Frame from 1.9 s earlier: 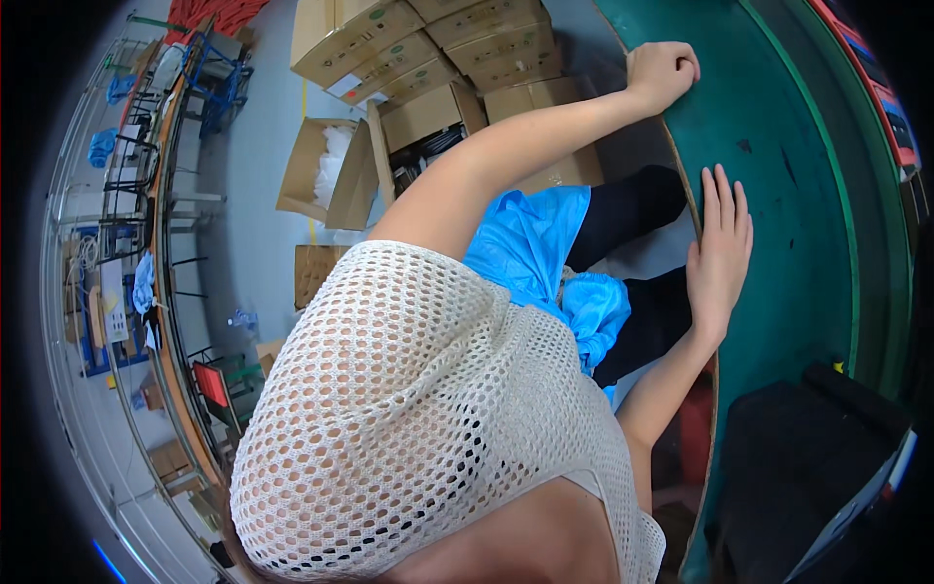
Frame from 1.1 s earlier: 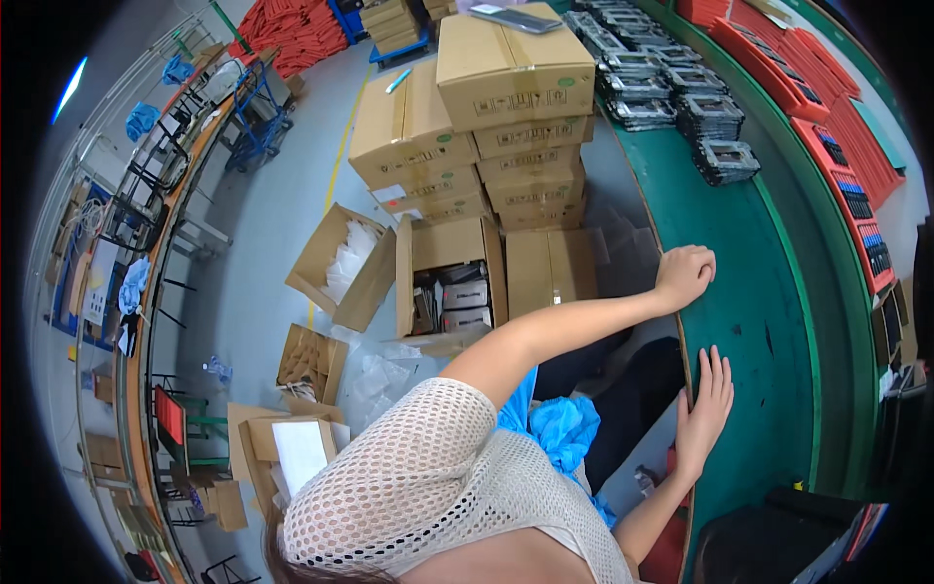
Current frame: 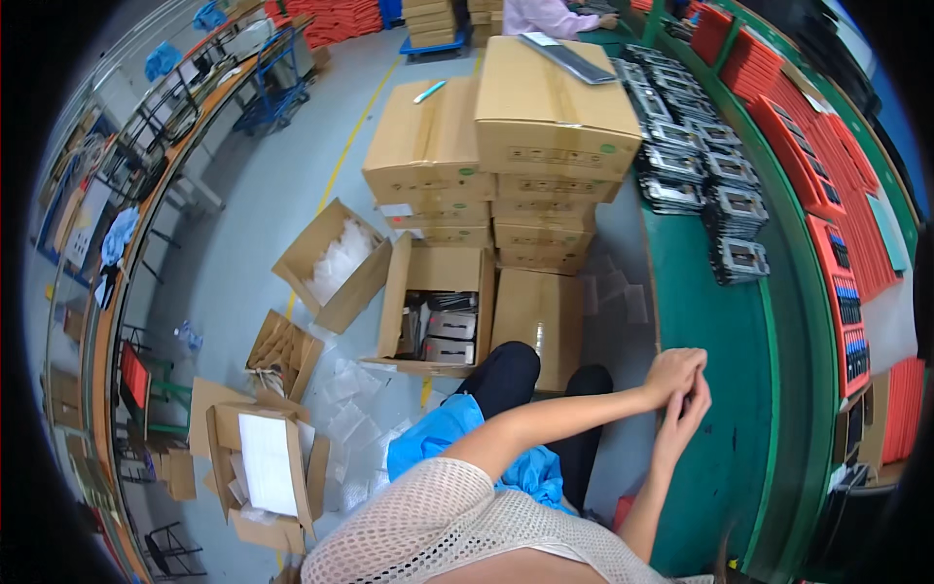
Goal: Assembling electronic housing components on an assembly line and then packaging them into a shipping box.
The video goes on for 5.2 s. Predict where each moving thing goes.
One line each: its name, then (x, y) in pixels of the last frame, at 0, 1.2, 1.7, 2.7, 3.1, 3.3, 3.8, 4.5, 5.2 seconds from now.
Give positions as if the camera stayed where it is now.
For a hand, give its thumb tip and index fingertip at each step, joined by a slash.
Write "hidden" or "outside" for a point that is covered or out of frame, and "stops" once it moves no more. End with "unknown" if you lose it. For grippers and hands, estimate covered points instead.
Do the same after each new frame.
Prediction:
flat black part in a labeled plastic sleeve: (566, 58) (563, 57) (559, 52) (445, 122) (452, 131) (452, 131) (452, 131) (452, 131) hidden
left hand: (696, 372)/(695, 371) (443, 182)/(440, 158) (446, 183)/(441, 158) (447, 182)/(445, 158) (436, 185)/(437, 162) (459, 245)/(462, 219) (461, 404)/(461, 403) (451, 387)/(446, 358) (487, 350)/(492, 343)
right hand: (681, 391)/(698, 372) (600, 93)/(606, 66) (582, 68)/(590, 66) (449, 148)/(445, 140) (476, 253)/(464, 243) (549, 342)/(541, 334) (603, 405)/(612, 388) (593, 411)/(602, 393) (571, 390)/(577, 369)

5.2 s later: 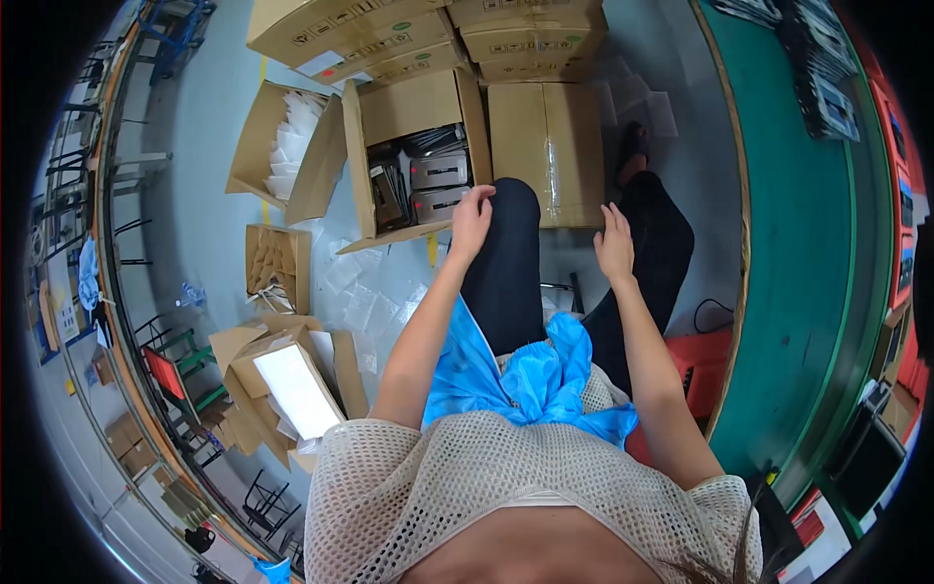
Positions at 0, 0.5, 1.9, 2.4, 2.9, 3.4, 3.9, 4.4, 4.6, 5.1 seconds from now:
sealed brown cardboard box: (546, 153) (546, 153) (565, 165) (566, 175) (562, 183) (553, 205) (551, 201) stops
left hand: (486, 201)/(490, 190) (508, 169)/(500, 158) (510, 162)/(513, 149) (529, 144)/(516, 140) (534, 114)/(528, 110) (518, 141)/(513, 135) (511, 147)/(509, 141) (522, 140)/(519, 135) (539, 148)/(527, 146) (517, 137)/(514, 148)
right hand: (602, 235)/(606, 208) (607, 162)/(615, 145) (614, 125)/(614, 119) (621, 132)/(625, 135) (627, 134)/(629, 144) (610, 152)/(611, 154) (557, 145)/(564, 152) (557, 143)/(567, 148) (555, 147)/(564, 147) (634, 143)/(625, 144)

